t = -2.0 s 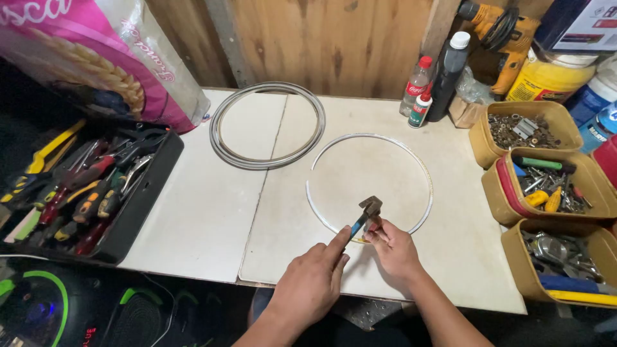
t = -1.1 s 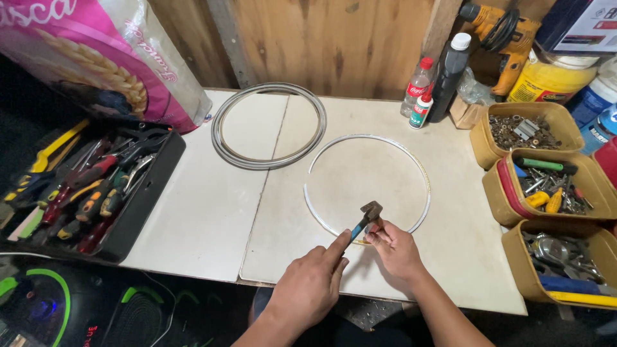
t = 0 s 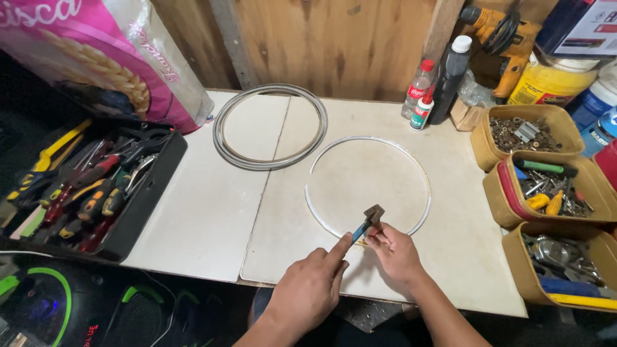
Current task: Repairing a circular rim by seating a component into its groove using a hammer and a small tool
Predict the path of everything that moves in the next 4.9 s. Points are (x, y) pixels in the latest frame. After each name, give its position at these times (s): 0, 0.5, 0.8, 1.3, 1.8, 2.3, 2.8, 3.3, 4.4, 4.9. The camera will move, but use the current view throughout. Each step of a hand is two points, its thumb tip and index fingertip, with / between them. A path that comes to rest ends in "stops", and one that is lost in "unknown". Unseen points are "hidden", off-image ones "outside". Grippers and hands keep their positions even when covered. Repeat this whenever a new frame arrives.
blue-handled claw hammer: (360, 232) (358, 232) (360, 231) (360, 231) (360, 233) (358, 229) (360, 230) (361, 232) (360, 235) (323, 246)
small red-handled punch tool: (373, 231) (373, 231) (373, 231) (373, 229) (372, 231) (373, 228) (372, 230) (373, 232) (372, 233) (382, 210)
left hand: (345, 268)/(348, 236) (344, 268)/(346, 236) (346, 268)/(349, 235) (346, 268)/(348, 234) (343, 267)/(348, 236) (345, 266)/(347, 232) (345, 266)/(348, 234) (348, 269)/(351, 235) (344, 271)/(348, 238) (318, 275)/(313, 248)
right hand: (367, 237)/(369, 239) (366, 237)/(366, 236) (365, 237)/(366, 237) (366, 237)/(368, 239) (365, 238)/(368, 240) (367, 238)/(368, 238) (366, 239)/(369, 240) (365, 240)/(367, 242) (365, 240)/(367, 242) (374, 216)/(375, 212)

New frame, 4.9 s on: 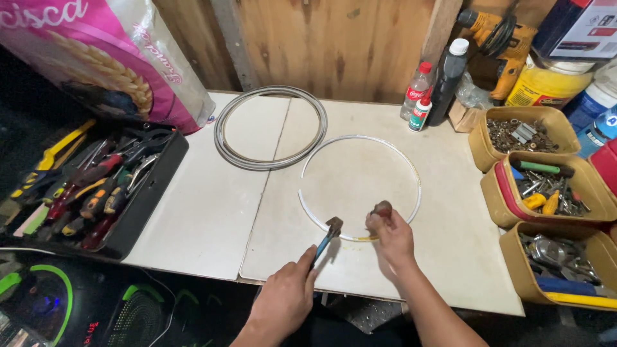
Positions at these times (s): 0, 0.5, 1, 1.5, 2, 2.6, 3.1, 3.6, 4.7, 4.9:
blue-handled claw hammer: (322, 246) (392, 278) (392, 281) (392, 281) (392, 281) (392, 281) (392, 281) (320, 275) (266, 184) (266, 184)
small red-handled punch tool: (381, 211) (444, 207) (452, 243) (416, 249) (456, 266) (448, 265) (433, 232) (410, 230) (368, 214) (361, 206)
left hand: (316, 274)/(312, 248) (371, 304)/(382, 279) (302, 304)/(296, 271) (361, 283)/(362, 255) (262, 310)/(265, 302) (291, 311)/(289, 298) (339, 297)/(322, 282) (293, 301)/(306, 277) (329, 236)/(332, 223) (328, 234)/(332, 222)
right hand: (372, 216)/(373, 212) (435, 211)/(434, 206) (445, 248)/(446, 248) (401, 248)/(401, 246) (445, 261)/(438, 254) (435, 258)/(432, 248) (423, 231)/(422, 220) (401, 230)/(400, 220) (359, 223)/(361, 207) (355, 215)/(355, 209)

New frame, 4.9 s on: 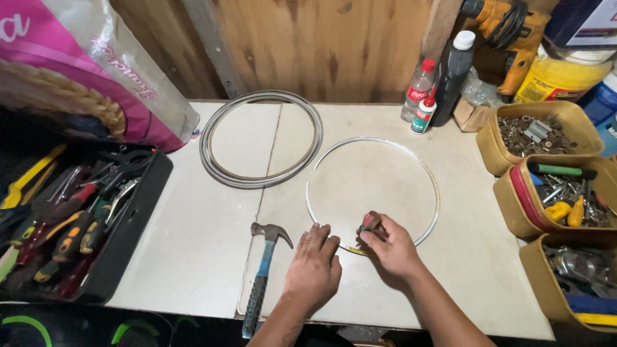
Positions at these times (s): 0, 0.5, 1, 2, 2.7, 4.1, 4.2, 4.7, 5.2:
blue-handled claw hammer: (263, 271) (263, 271) (263, 271) (263, 271) (280, 289) (326, 310) (330, 301) stops
small red-handled punch tool: (369, 224) (364, 229) (364, 231) (362, 230) (362, 231) (361, 236) stops
left hand: (335, 257)/(338, 243) (334, 257)/(337, 240) (337, 247)/(338, 232) (299, 262)/(281, 241) (273, 277)/(272, 256) (337, 288)/(337, 255) stops
right hand: (363, 234)/(363, 227) (352, 243)/(363, 234) (354, 247)/(364, 238) (362, 240)/(359, 234) (361, 241)/(360, 237) (356, 245)/(358, 241) (356, 245)/(358, 241) (359, 244)/(361, 238) (357, 247)/(358, 244)

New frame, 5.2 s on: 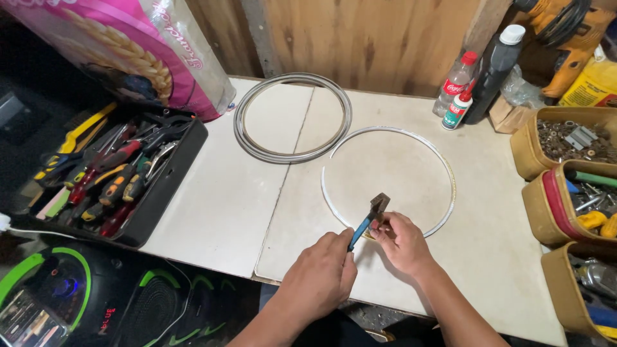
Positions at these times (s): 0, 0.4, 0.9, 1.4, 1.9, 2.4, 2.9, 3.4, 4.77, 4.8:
blue-handled claw hammer: (362, 229) (359, 231) (343, 240) (335, 242) (336, 242) (336, 242) (336, 243) (338, 241) (367, 233) (368, 230)
small red-handled punch tool: (377, 224) (379, 221) (388, 216) (381, 225) (383, 223) (382, 224) (379, 225) (383, 221) (382, 227) (382, 226)
left hand: (351, 260)/(353, 232) (350, 264)/(349, 233) (337, 265)/(335, 241) (328, 266)/(328, 243) (328, 266)/(328, 244) (328, 267)/(329, 246) (328, 267)/(329, 244) (329, 267)/(330, 245) (355, 264)/(357, 231) (355, 264)/(357, 232)
right hand: (373, 231)/(375, 229) (375, 230)/(378, 224) (384, 227)/(388, 211) (381, 234)/(379, 223) stops

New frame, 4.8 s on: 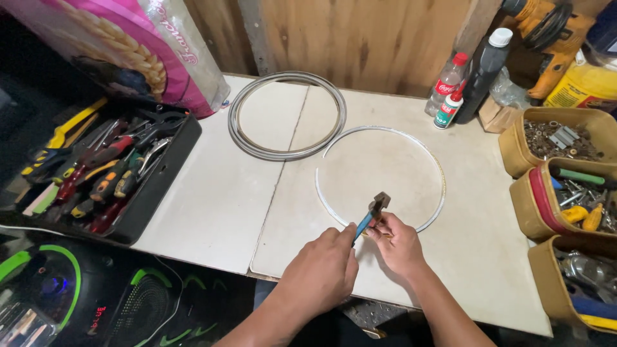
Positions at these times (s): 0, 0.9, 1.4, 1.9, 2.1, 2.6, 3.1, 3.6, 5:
blue-handled claw hammer: (363, 224) (352, 220) (361, 235) (365, 244) (363, 248) (363, 240) (352, 226) (331, 233) (334, 236)
left hand: (351, 256)/(353, 225) (344, 252)/(343, 219) (348, 267)/(351, 238) (349, 277)/(353, 245) (346, 279)/(351, 249) (348, 273)/(352, 241) (338, 260)/(342, 227) (322, 259)/(322, 236) (324, 261)/(325, 249)
right hand: (368, 232)/(371, 218) (370, 232)/(372, 221) (370, 235)/(370, 221) (373, 235)/(369, 229) (373, 238)/(370, 227) (372, 234)/(372, 228) (368, 236)/(370, 219) (371, 222)/(372, 218) (381, 235)/(379, 224)

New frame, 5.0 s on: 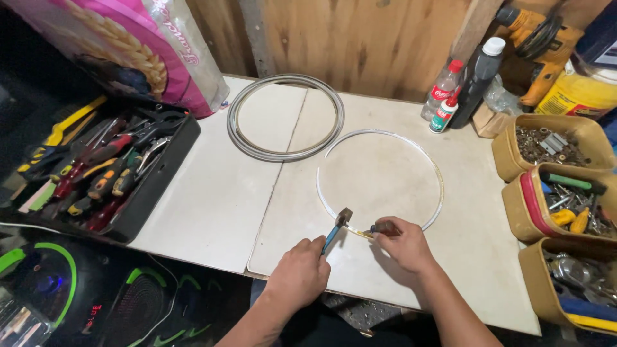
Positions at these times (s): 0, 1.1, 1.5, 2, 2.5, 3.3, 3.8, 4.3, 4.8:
blue-handled claw hammer: (332, 236) (330, 235) (330, 234) (321, 243) (214, 222) (205, 237) stops
small red-handled punch tool: (382, 227) (374, 224) (380, 220) (446, 207) (452, 215) (462, 229) (467, 224) (442, 222) (421, 225)
thin silver split rim with yellow patches: (381, 184) (381, 184) (381, 184) (381, 184) (385, 187) (392, 178) (392, 174) (370, 165) (349, 174)
left hand: (321, 260)/(322, 250) (320, 259)/(323, 250) (318, 258)/(321, 250) (312, 264)/(317, 240) (212, 244)/(210, 230) (429, 296)/(410, 245) (241, 337)/(208, 308) (386, 333)/(387, 285) (312, 303)/(288, 268)
right hand: (377, 236)/(376, 226) (367, 233)/(366, 223) (373, 235)/(372, 219) (432, 205)/(432, 204) (439, 211)/(443, 228) (455, 204)/(454, 201) (460, 200)/(460, 199) (437, 197)/(439, 193) (416, 200)/(417, 196)

